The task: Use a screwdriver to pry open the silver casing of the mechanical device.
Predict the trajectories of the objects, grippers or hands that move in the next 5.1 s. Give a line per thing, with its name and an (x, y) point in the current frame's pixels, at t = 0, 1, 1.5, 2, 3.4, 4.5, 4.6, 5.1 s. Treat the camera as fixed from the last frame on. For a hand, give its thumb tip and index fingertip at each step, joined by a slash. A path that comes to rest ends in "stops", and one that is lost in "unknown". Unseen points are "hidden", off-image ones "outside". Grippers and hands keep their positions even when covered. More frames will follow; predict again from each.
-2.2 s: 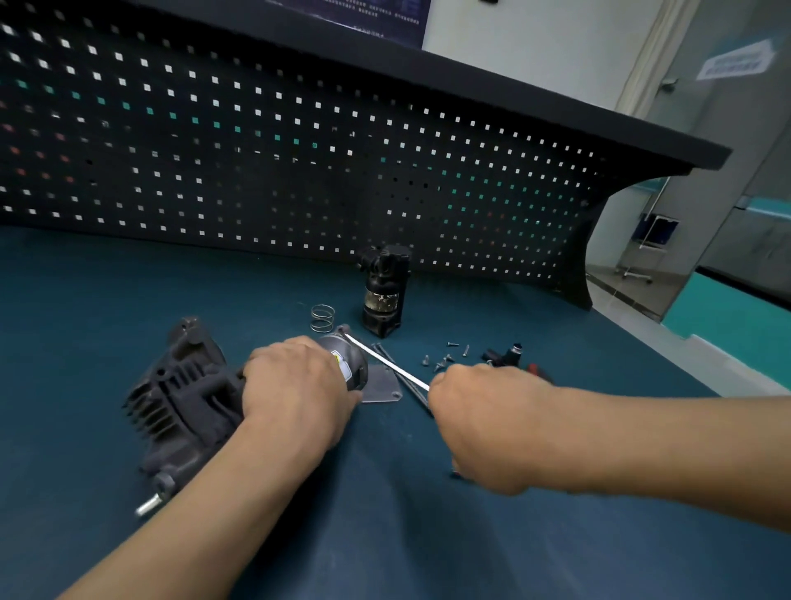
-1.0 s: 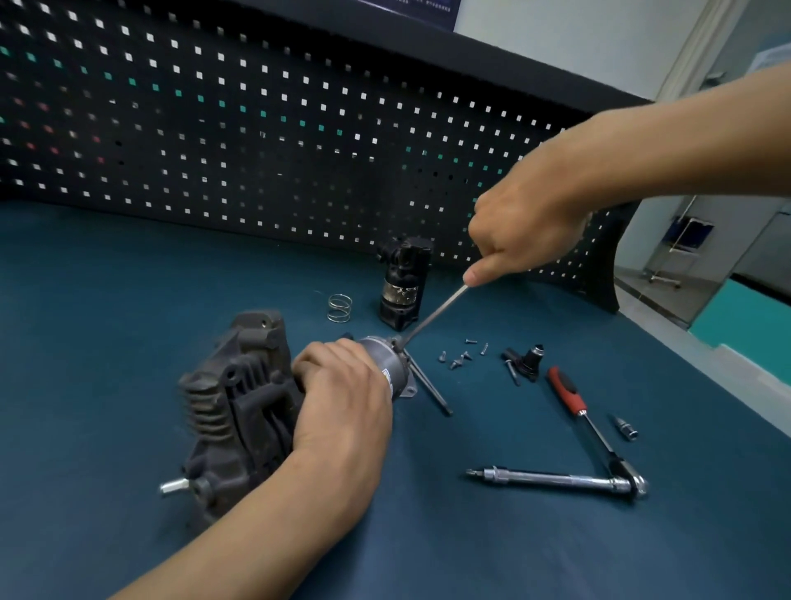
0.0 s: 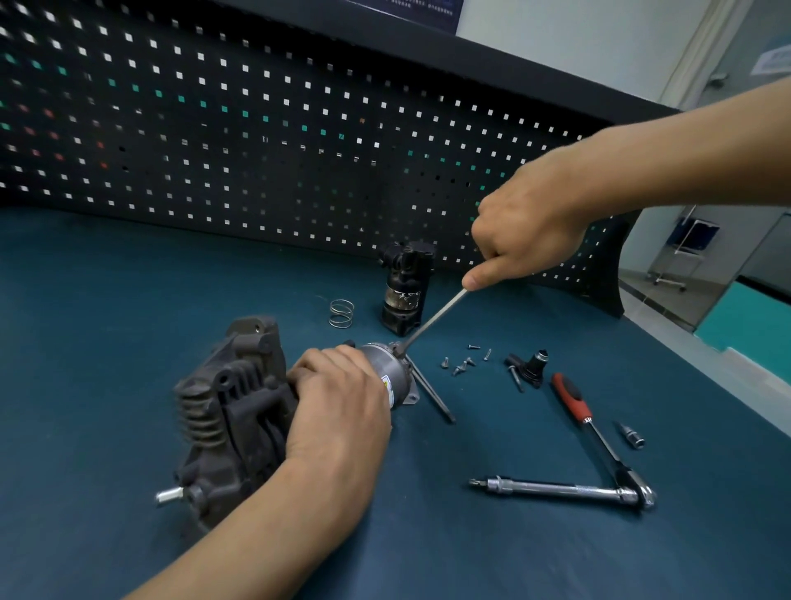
mechanical device with silver cylindrical casing: (266, 411) (250, 409) (240, 409) (228, 384) (230, 369) (225, 360) (226, 359) (223, 390)
yellow-handled flat screwdriver: (462, 293) (447, 288) (461, 309) (493, 344) (472, 422) (459, 385) (458, 382) (470, 380)
round silver end cap: (399, 366) (394, 362) (393, 364) (374, 356) (335, 331) (331, 326) (332, 325) (339, 344)
left hand: (368, 399)/(329, 371) (386, 411)/(331, 375) (384, 412)/(332, 372) (369, 416)/(306, 368) (320, 351)/(264, 359) (310, 346)/(272, 355) (313, 347)/(273, 356) (313, 377)/(291, 365)
right hand: (459, 282)/(538, 259) (449, 279)/(520, 246) (470, 303)/(534, 277) (487, 344)/(549, 368) (449, 420)/(481, 453) (437, 389)/(468, 416) (435, 385)/(464, 412) (456, 383)/(485, 397)

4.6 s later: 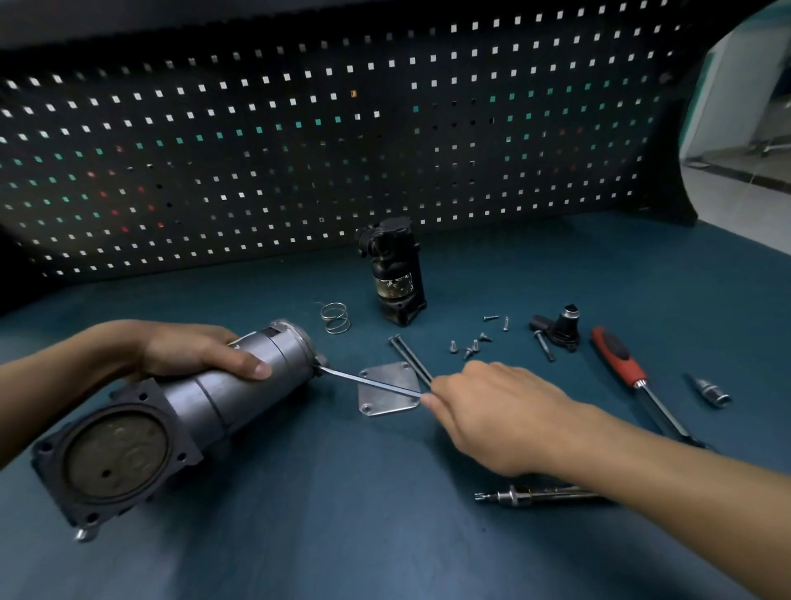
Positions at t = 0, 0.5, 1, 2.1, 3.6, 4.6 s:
mechanical device with silver cylindrical casing: (185, 414) (176, 453) (209, 479) (238, 425) (189, 395) (132, 427)
yellow-handled flat screwdriver: (418, 396) (447, 386) (456, 364) (506, 346) stops
round silver end cap: (299, 345) (303, 368) (320, 385) (309, 414) (514, 294) (368, 372)
round black brush holder: hidden hidden hidden hidden (219, 383) (282, 400)
left hand: (266, 383)/(254, 389) (264, 419)/(265, 400) (295, 459)/(262, 401) (266, 479)/(283, 377) (217, 434)/(180, 386) (271, 455)/(252, 385)
right hand: (417, 391)/(458, 415) (445, 381)/(490, 387) (445, 355)/(480, 380) (284, 463)/(282, 360) (434, 332)/(450, 257) (349, 398)/(342, 318)

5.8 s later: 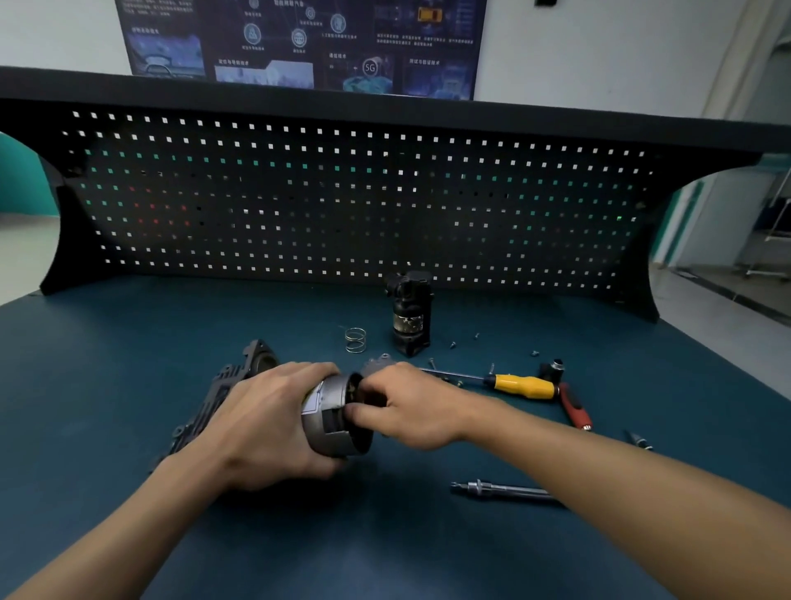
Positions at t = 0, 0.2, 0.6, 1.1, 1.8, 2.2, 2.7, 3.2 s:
mechanical device with silver cylindrical casing: (253, 408) (256, 408) (219, 409) (223, 413) (248, 381) (246, 379) (233, 367) (230, 389)
round black brush holder: (355, 414) (351, 416) (342, 410) (335, 434) (292, 368) (287, 363) (327, 331) (450, 421)
left hand: (350, 468)/(345, 382) (340, 477)/(339, 384) (327, 480)/(332, 392) (312, 500)/(326, 406) (285, 423)/(294, 344) (283, 418)/(287, 333) (267, 409)/(273, 324) (328, 436)/(318, 384)
right hand: (343, 406)/(378, 419) (361, 378)/(386, 402) (278, 438)/(318, 426) (313, 434)/(328, 443) (308, 325)/(332, 382) (311, 307)/(347, 360) (324, 296)/(329, 333) (470, 376)/(490, 413)

